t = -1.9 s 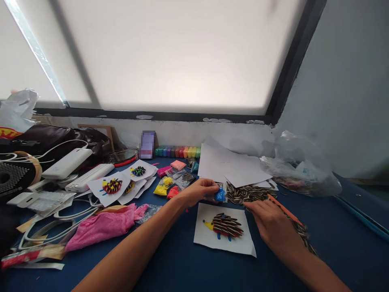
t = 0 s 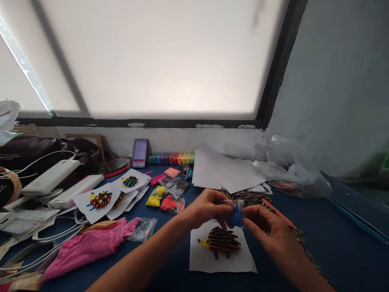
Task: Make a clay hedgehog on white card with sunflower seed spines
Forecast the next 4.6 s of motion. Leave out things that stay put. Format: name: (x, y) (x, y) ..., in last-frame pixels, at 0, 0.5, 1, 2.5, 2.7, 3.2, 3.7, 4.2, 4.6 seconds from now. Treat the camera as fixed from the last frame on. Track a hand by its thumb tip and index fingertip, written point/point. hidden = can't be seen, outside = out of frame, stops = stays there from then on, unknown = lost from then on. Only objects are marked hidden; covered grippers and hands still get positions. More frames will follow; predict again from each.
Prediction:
small plastic bag of blue clay: (236, 214) (237, 218) (235, 217) (233, 219) (221, 202) (209, 203) (196, 204) stops
small pinch of blue clay: hidden hidden hidden hidden (259, 212) (247, 220) (242, 216) (253, 229) (244, 214)
left hand: (241, 209)/(235, 211) (243, 213)/(238, 216) (249, 220)/(241, 227) (243, 223)/(236, 225) (230, 206)/(228, 209) (201, 194)/(199, 188) (237, 210)/(239, 213) (256, 232)/(255, 235) (248, 213)/(249, 222)
right hand: (242, 216)/(241, 219) (242, 221)/(235, 214) (243, 220)/(239, 217) (246, 224)/(243, 227) (261, 214)/(257, 210) (248, 215)/(246, 222) (245, 220)/(243, 215) (244, 227)/(250, 232) (249, 225)/(242, 215)

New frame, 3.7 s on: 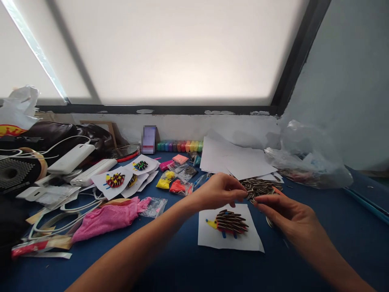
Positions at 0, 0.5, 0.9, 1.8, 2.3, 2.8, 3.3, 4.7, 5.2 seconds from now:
small pinch of blue clay: (253, 201) (265, 213) (256, 198) (261, 207) (259, 207) (262, 208) (253, 191) hidden hidden
left hand: (248, 194)/(249, 198) (269, 216)/(266, 219) (261, 197)/(261, 206) (270, 210)/(262, 213) (264, 210)/(261, 215) (269, 213)/(261, 218) (255, 194)/(250, 195) (237, 175)/(238, 183) (226, 170)/(217, 182)
right hand: (257, 205)/(254, 200) (256, 210)/(261, 215) (261, 209)/(253, 199) (267, 212)/(259, 211) (264, 213)/(258, 212) (262, 213)/(259, 214) (273, 203)/(271, 203) (268, 204)/(267, 221) (258, 206)/(257, 221)

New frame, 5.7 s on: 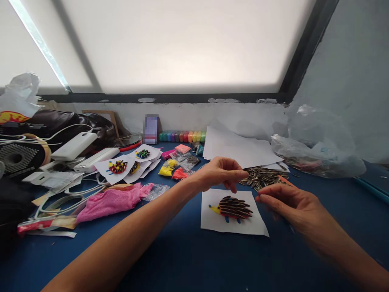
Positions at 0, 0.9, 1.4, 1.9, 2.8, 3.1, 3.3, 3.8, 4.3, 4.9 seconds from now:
small pinch of blue clay: (257, 195) (258, 188) (260, 194) (257, 191) (241, 199) stops
left hand: (252, 173)/(243, 180) (263, 179)/(255, 197) (271, 190)/(256, 202) (243, 177)/(238, 186) (219, 192)/(225, 189) stops
right hand: (259, 194)/(256, 198) (262, 192)/(260, 190) (259, 196)/(257, 193) (253, 192)/(256, 198) (239, 197)/(239, 201) (240, 199)/(238, 203) (241, 199)/(241, 205) (242, 199)/(239, 203) (243, 198)/(242, 202) (245, 199)/(241, 200)

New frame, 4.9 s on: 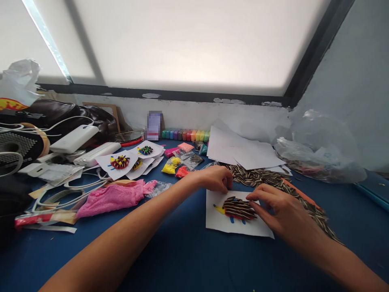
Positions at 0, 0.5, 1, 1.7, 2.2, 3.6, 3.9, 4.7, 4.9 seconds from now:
small plastic bag of blue clay: (216, 170) (216, 170) (216, 170) (216, 170) (216, 170) (242, 175) (241, 176) (236, 177) (236, 178)
left hand: (224, 192)/(229, 190) (224, 192)/(229, 190) (225, 192)/(229, 190) (224, 192)/(229, 190) (207, 166)/(209, 165) (240, 171)/(232, 170) (244, 175)/(238, 168) (237, 173)/(235, 172) (239, 174)/(234, 173)
right hand: (251, 200)/(246, 202) (249, 200)/(245, 206) (255, 201)/(246, 201) (255, 204)/(244, 203) (258, 199)/(264, 212) (249, 170)/(248, 179) (244, 172)/(245, 177) (240, 175)/(233, 173) (239, 176)/(233, 175)

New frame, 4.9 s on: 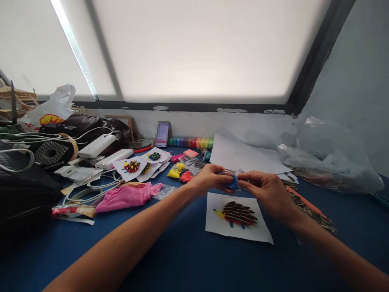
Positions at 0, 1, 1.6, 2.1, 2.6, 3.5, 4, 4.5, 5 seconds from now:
small plastic bag of blue clay: (233, 182) (232, 183) (232, 181) (231, 179) (229, 176) (221, 177) (214, 178) stops
small pinch of blue clay: hidden hidden hidden hidden (239, 173) (264, 197) (265, 201) (258, 192) (261, 202)
left hand: (237, 179)/(233, 178) (239, 178)/(234, 178) (240, 180)/(234, 177) (240, 181)/(233, 176) (232, 174)/(230, 170) (239, 177)/(241, 172) (275, 202)/(269, 202) (261, 183)/(257, 188) (255, 179)/(251, 184)
right hand: (236, 180)/(232, 179) (238, 182)/(236, 188) (239, 181)/(235, 186) (239, 181)/(236, 186) (238, 175)/(237, 180) (264, 198)/(263, 203) (258, 204)/(258, 206) (268, 198)/(259, 195) (266, 196)/(262, 205)

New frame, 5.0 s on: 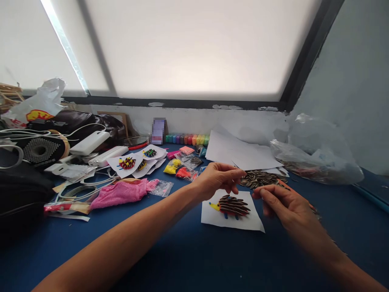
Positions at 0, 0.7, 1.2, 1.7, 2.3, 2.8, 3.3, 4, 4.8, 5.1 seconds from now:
small plastic bag of blue clay: (203, 170) (203, 170) (203, 170) (216, 173) (225, 169) (224, 172) (225, 176) (227, 178) (220, 178) (211, 171)
left hand: (247, 172)/(245, 178) (234, 158)/(224, 170) (216, 156)/(214, 164) (211, 167)/(211, 171) (207, 158)/(214, 158) (234, 166)/(225, 179) (233, 170)/(224, 182) (238, 176)/(226, 185) (232, 173)/(227, 177) (216, 173)/(214, 173)
right hand: (258, 188)/(254, 197) (260, 189)/(255, 190) (248, 179)/(249, 190) (220, 176)/(221, 173) (230, 168)/(234, 175) (231, 171)/(233, 181) (231, 179)/(232, 181) (233, 180)/(234, 185) (241, 170)/(241, 173) (239, 174)/(238, 179)

